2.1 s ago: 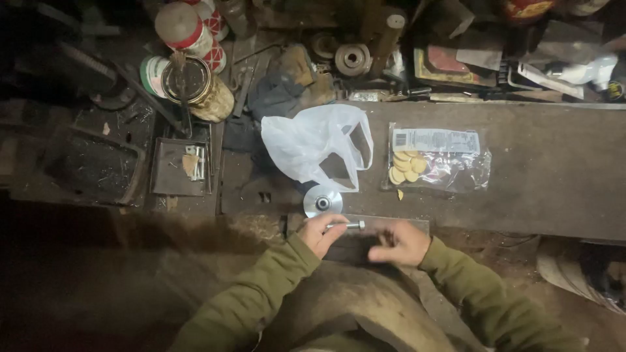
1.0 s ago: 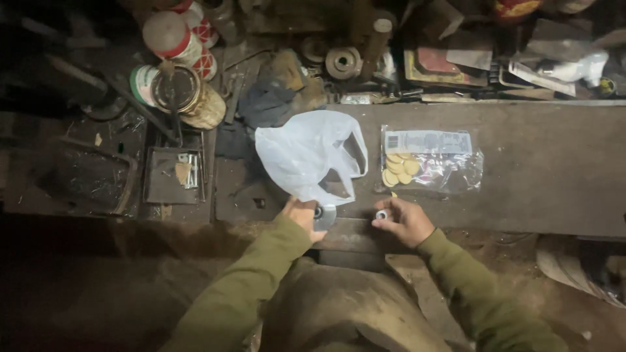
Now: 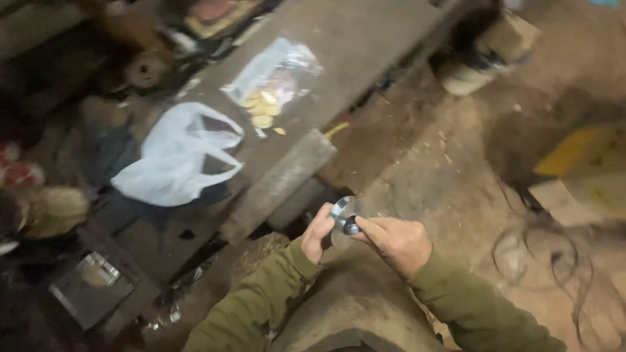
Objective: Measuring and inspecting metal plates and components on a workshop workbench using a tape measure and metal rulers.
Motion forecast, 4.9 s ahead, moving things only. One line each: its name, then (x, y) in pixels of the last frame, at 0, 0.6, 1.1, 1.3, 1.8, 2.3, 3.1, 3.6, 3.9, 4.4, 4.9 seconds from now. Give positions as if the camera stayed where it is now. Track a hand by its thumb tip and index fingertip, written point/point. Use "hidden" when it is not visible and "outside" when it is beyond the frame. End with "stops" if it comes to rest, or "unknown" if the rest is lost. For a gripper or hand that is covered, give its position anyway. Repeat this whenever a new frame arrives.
steel bolt: (351, 227) outside outside outside outside outside outside outside outside outside outside
round steel pulley wheel: (343, 214) outside outside outside outside outside outside outside outside outside outside
left hand: (329, 220)/(348, 213) (608, 336)/(605, 336) outside outside outside outside outside outside outside outside outside
right hand: (358, 238)/(358, 219) outside outside outside outside outside outside outside outside outside outside

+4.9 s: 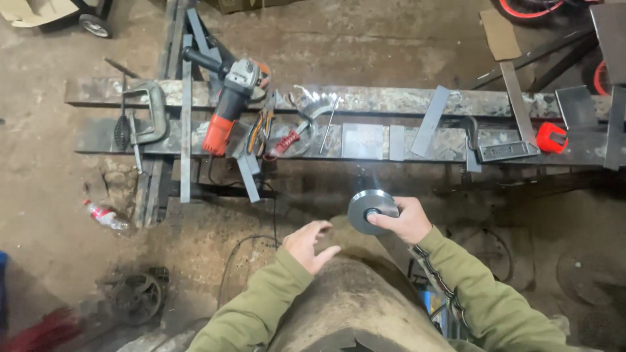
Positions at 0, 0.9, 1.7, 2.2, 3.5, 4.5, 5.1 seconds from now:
round steel pulley wheel: (372, 212) (374, 137) (376, 138) (380, 137) (348, 147) (378, 139) (379, 139)
square steel plate: (363, 141) (363, 141) (363, 141) (363, 141) (360, 147) (423, 151) (417, 158)
left hand: (338, 250)/(328, 225) (378, 155)/(364, 116) (376, 157)/(368, 122) (376, 157)/(379, 114) (344, 171)/(342, 123) (370, 159)/(378, 118) (372, 158)/(378, 120)
right hand: (373, 218)/(371, 206) (370, 142)/(374, 139) (374, 142)/(390, 132) (400, 144)/(409, 140) (379, 154)/(375, 111) (433, 160)/(456, 120) (431, 166)/(446, 125)

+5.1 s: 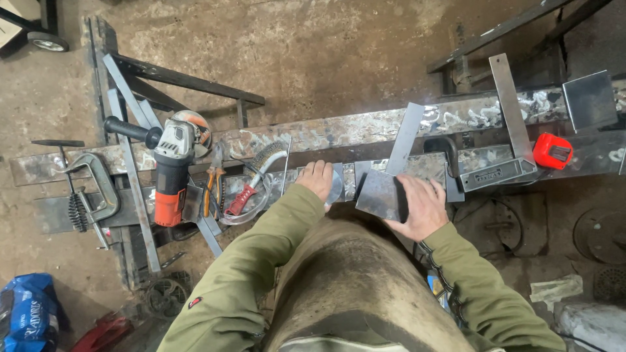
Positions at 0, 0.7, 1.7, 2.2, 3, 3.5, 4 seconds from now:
square steel plate: (380, 196) (353, 200) (322, 184) (323, 184) (327, 183) stops
small narrow steel plate: (362, 173) (362, 173) (362, 173) (362, 173) (362, 173) (357, 179) (350, 180)
left hand: (328, 207)/(328, 163) (323, 224)/(318, 167) (307, 211)/(306, 162) (309, 210)/(306, 161) (323, 213)/(320, 161) (327, 208)/(330, 168) (326, 209)/(329, 169)
right hand: (387, 222)/(401, 176) (363, 225)/(364, 178) (338, 208)/(338, 160) (339, 207)/(338, 160) (373, 206)/(369, 156) (363, 204)/(361, 157) (351, 211)/(349, 154)

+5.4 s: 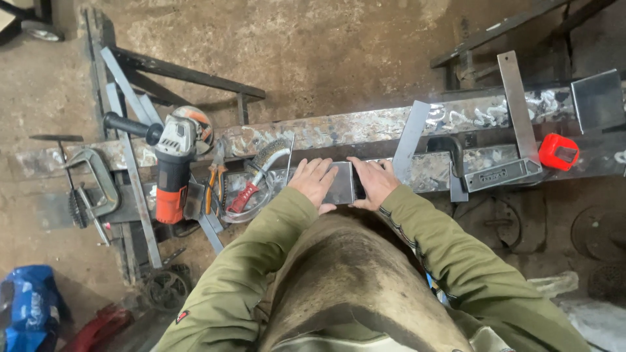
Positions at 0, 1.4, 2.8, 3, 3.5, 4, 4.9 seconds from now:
left hand: (330, 209)/(335, 167) (302, 303)/(287, 285) (305, 199)/(303, 191) (305, 198)/(304, 190) (303, 199)/(302, 191) (297, 223)/(296, 215) (298, 264)/(298, 258)
right hand: (354, 208)/(349, 159) (361, 205)/(356, 158) (352, 214)/(352, 163) (352, 212)/(351, 163) (351, 212)/(349, 162) (352, 211)/(349, 161) (353, 215)/(356, 182)

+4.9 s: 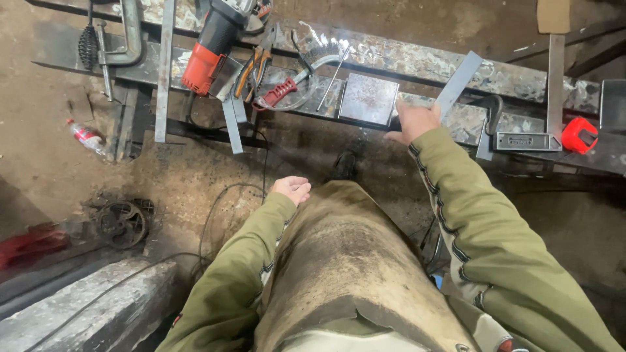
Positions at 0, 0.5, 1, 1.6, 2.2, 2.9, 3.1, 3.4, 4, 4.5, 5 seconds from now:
left hand: (308, 185)/(307, 182) (307, 192)/(307, 187) (307, 193)/(306, 189) (310, 183)/(310, 178) (349, 107)/(339, 91) (350, 104)/(344, 92) (349, 103)/(344, 92) (348, 103)/(343, 93) (345, 105)/(339, 95) (346, 105)/(341, 95) (338, 107)/(334, 98)
right hand: (387, 139)/(401, 105) (392, 136)/(394, 116) (392, 135)/(393, 115) (397, 123)/(394, 111) (396, 110)/(395, 104) stops

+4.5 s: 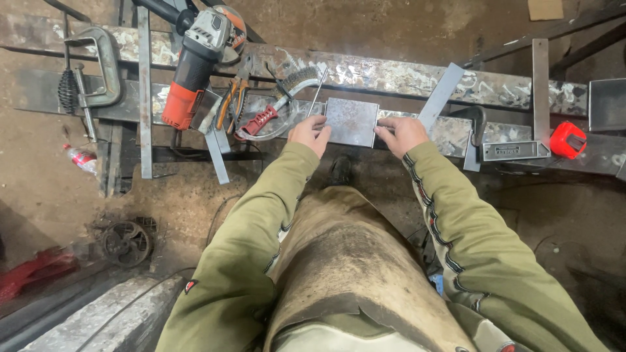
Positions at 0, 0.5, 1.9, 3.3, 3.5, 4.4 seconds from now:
black C-clamp: (477, 119) (477, 119) (477, 119) hidden (485, 102) (481, 108)
left hand: (328, 129)/(323, 118) (320, 132)/(315, 121) (424, 179)/(422, 170) (493, 142)/(499, 119) (493, 135)/(500, 115) (488, 140)/(492, 121)
right hand: (377, 130)/(381, 123) (377, 130)/(381, 122) (460, 171)/(452, 176) (454, 139)/(476, 116) (443, 120)/(460, 95) (453, 169)/(458, 149)

